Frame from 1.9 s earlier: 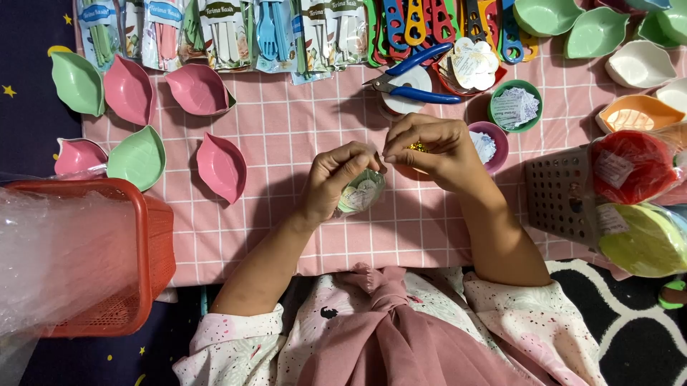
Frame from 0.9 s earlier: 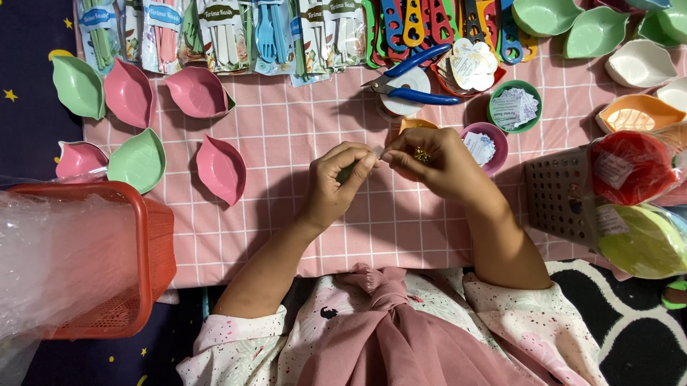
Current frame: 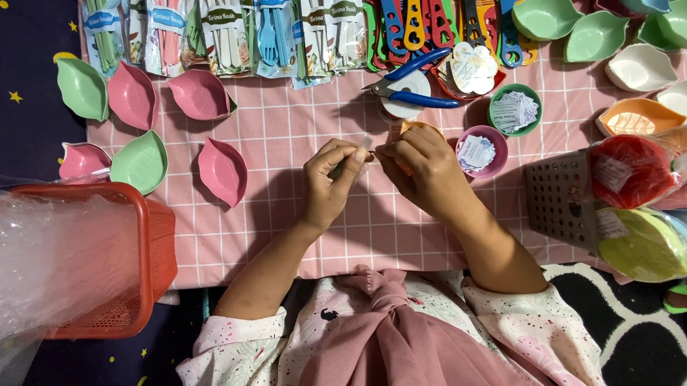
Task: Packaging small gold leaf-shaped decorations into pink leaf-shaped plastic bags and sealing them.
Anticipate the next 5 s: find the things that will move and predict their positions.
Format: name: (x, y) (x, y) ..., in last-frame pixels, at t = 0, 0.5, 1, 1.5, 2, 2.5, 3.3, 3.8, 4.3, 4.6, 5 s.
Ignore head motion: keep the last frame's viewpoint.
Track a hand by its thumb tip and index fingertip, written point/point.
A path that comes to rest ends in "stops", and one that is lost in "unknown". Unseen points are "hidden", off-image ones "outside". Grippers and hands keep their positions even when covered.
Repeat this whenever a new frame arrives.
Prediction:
green leaf dish in clear bag: (341, 172) (353, 180) (365, 188) (370, 191) (369, 189) (368, 192) (354, 176) (351, 165) (360, 178) (369, 181) (366, 178)
left hand: (362, 150)/(371, 159) (360, 149)/(371, 160) (364, 156)/(370, 165) (370, 164)/(375, 161) (366, 160)/(366, 149) (366, 160)/(369, 154) (361, 156)/(350, 153) (373, 169)/(369, 151) (373, 165)/(373, 161) (380, 169)/(382, 162) (367, 157)/(369, 153)
right hand: (381, 153)/(383, 153) (379, 151)/(384, 149) (371, 169)/(378, 168) (370, 164)/(379, 166) (374, 166)/(375, 160) (374, 158)/(378, 148) (363, 166)/(367, 165) (369, 161)/(374, 158) (384, 148)/(376, 145) (375, 154)/(374, 155) (376, 149)/(380, 155)

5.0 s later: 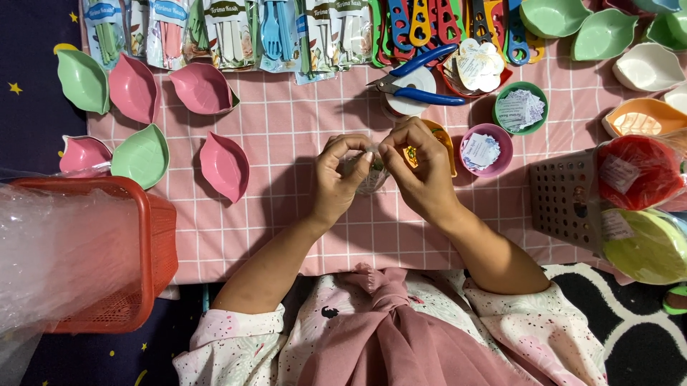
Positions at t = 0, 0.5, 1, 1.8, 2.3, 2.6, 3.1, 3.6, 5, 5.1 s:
left hand: (371, 154)/(373, 151) (365, 145)/(364, 141) (362, 147)/(366, 145) (373, 154)/(372, 139) (382, 163)/(381, 151) (383, 164)/(382, 152) (374, 160)/(375, 154) (367, 147)/(369, 143) (361, 147)/(361, 148) (358, 149)/(356, 149)
right hand: (380, 146)/(384, 152) (371, 153)/(373, 151) (369, 156)/(377, 160) (377, 150)/(379, 154) (376, 144)/(376, 151) (376, 145)/(377, 154) (374, 145)/(376, 150) (373, 140)/(370, 141) (365, 159)/(369, 162) (366, 162)/(367, 161)

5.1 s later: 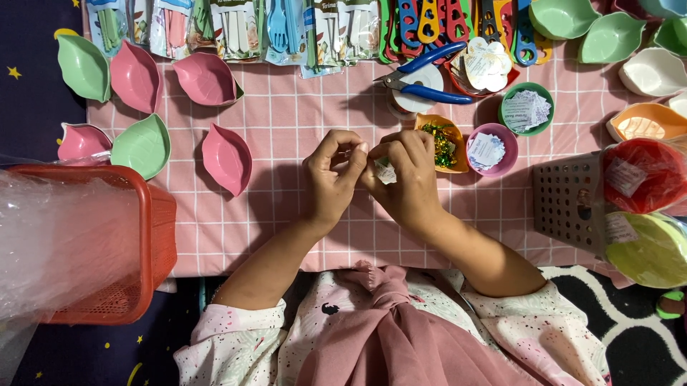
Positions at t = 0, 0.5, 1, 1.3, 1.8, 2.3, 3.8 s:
green leaf dish in clear bag: (383, 170) (383, 170) (385, 173) (368, 187) (399, 139) (392, 143) (393, 146)
left hand: (365, 146)/(363, 146) (363, 143)/(366, 146) (367, 145)/(371, 147) (372, 146)/(375, 141) (415, 176)/(375, 119) (387, 169)/(368, 117) (371, 164)/(366, 128)
right hand: (372, 159)/(374, 158) (373, 160)/(374, 159) (375, 160)/(380, 162) (366, 161)/(368, 150) (438, 105)/(436, 110) (430, 102)/(430, 116) (393, 134)/(431, 116)

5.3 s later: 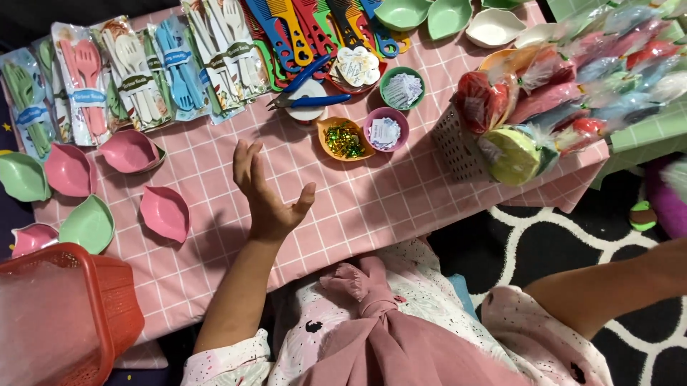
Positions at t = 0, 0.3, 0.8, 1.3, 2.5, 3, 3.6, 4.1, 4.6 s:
green leaf dish in clear bag: hidden (648, 168) (642, 126) (636, 124) hidden hidden hidden hidden hidden
pink leaf-shaped dish: (164, 213) (164, 213) (164, 213) (164, 213) (164, 213) (164, 213) (164, 213) (164, 211) (225, 136)
clear plastic bag: hidden hidden hidden hidden hidden hidden hidden outside (260, 238)
left hand: (310, 183)/(260, 154) (301, 180)/(251, 148) (294, 174)/(246, 140) (292, 170)/(244, 138) (204, 253)/(131, 248) (70, 344)/(20, 380) (6, 373)/(15, 376) outside (230, 205)/(235, 201)

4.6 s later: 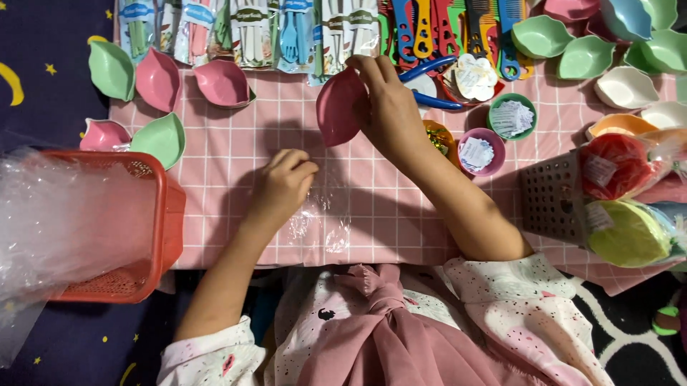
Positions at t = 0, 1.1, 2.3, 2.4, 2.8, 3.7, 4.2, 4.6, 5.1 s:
pink leaf-shaped dish: (341, 106) (353, 128) (346, 195) (349, 199) (372, 177) (377, 184) (360, 164) (359, 164) (368, 173)
clear plastic bag: (324, 214) (352, 206) (336, 216) (340, 217) (369, 182) (378, 177) (359, 157) (359, 158) (367, 169)
left hand: (306, 172)/(313, 170) (328, 177)/(330, 175) (345, 173)/(346, 171) (351, 173)/(352, 169) (363, 189)/(367, 169) (371, 167)/(371, 169) (354, 148)/(353, 137) (355, 148)/(355, 135) (366, 159)/(377, 147)
right hand: (363, 100)/(347, 65) (372, 121)/(360, 96) (359, 169)/(356, 161) (362, 169)/(359, 163) (390, 152)/(388, 147) (432, 112)/(429, 112) (526, 103)/(521, 104) (512, 118)/(515, 116) (526, 88)/(520, 80)

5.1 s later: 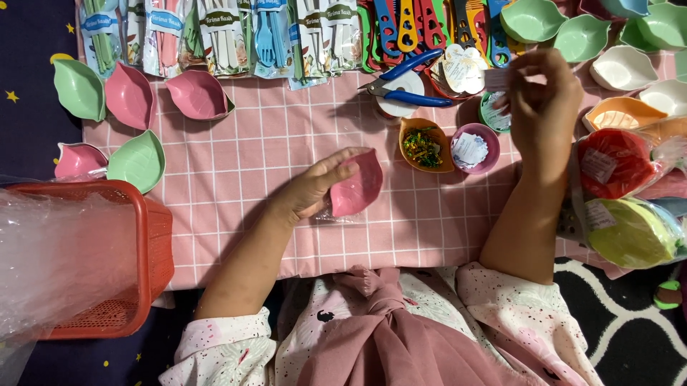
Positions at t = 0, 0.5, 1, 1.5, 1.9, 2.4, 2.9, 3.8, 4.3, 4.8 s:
pink leaf-shaped dish: (355, 183) (364, 195) (366, 198) (363, 188) (355, 174) (354, 173) (352, 196) (358, 213) (356, 216) (359, 222)
clear plastic bag: (355, 177) (365, 186) (367, 190) (364, 180) (355, 170) (354, 167) (350, 192) (357, 208) (355, 210) (357, 215)
small white paper label: (497, 79) (385, 152) (389, 157) (358, 193) (349, 176) (348, 177) (341, 198) (346, 211) (344, 216) (348, 223)
left hand: (352, 168)/(364, 151) (362, 173)/(377, 167) (355, 167)/(371, 172) (355, 148)/(383, 152) (337, 147)/(361, 128) (336, 145)/(354, 134) (348, 159)/(368, 162) (366, 173)/(373, 170) (365, 175)/(370, 178) (368, 184)/(372, 187)
right hand: (517, 81)/(510, 74) (389, 143)/(389, 135) (392, 148)/(390, 141) (393, 134)/(386, 134) (372, 149)/(372, 144) (364, 137)/(364, 135) (380, 140)/(375, 120) (377, 165)/(371, 164) (375, 177)/(375, 172) (375, 184)/(372, 179)

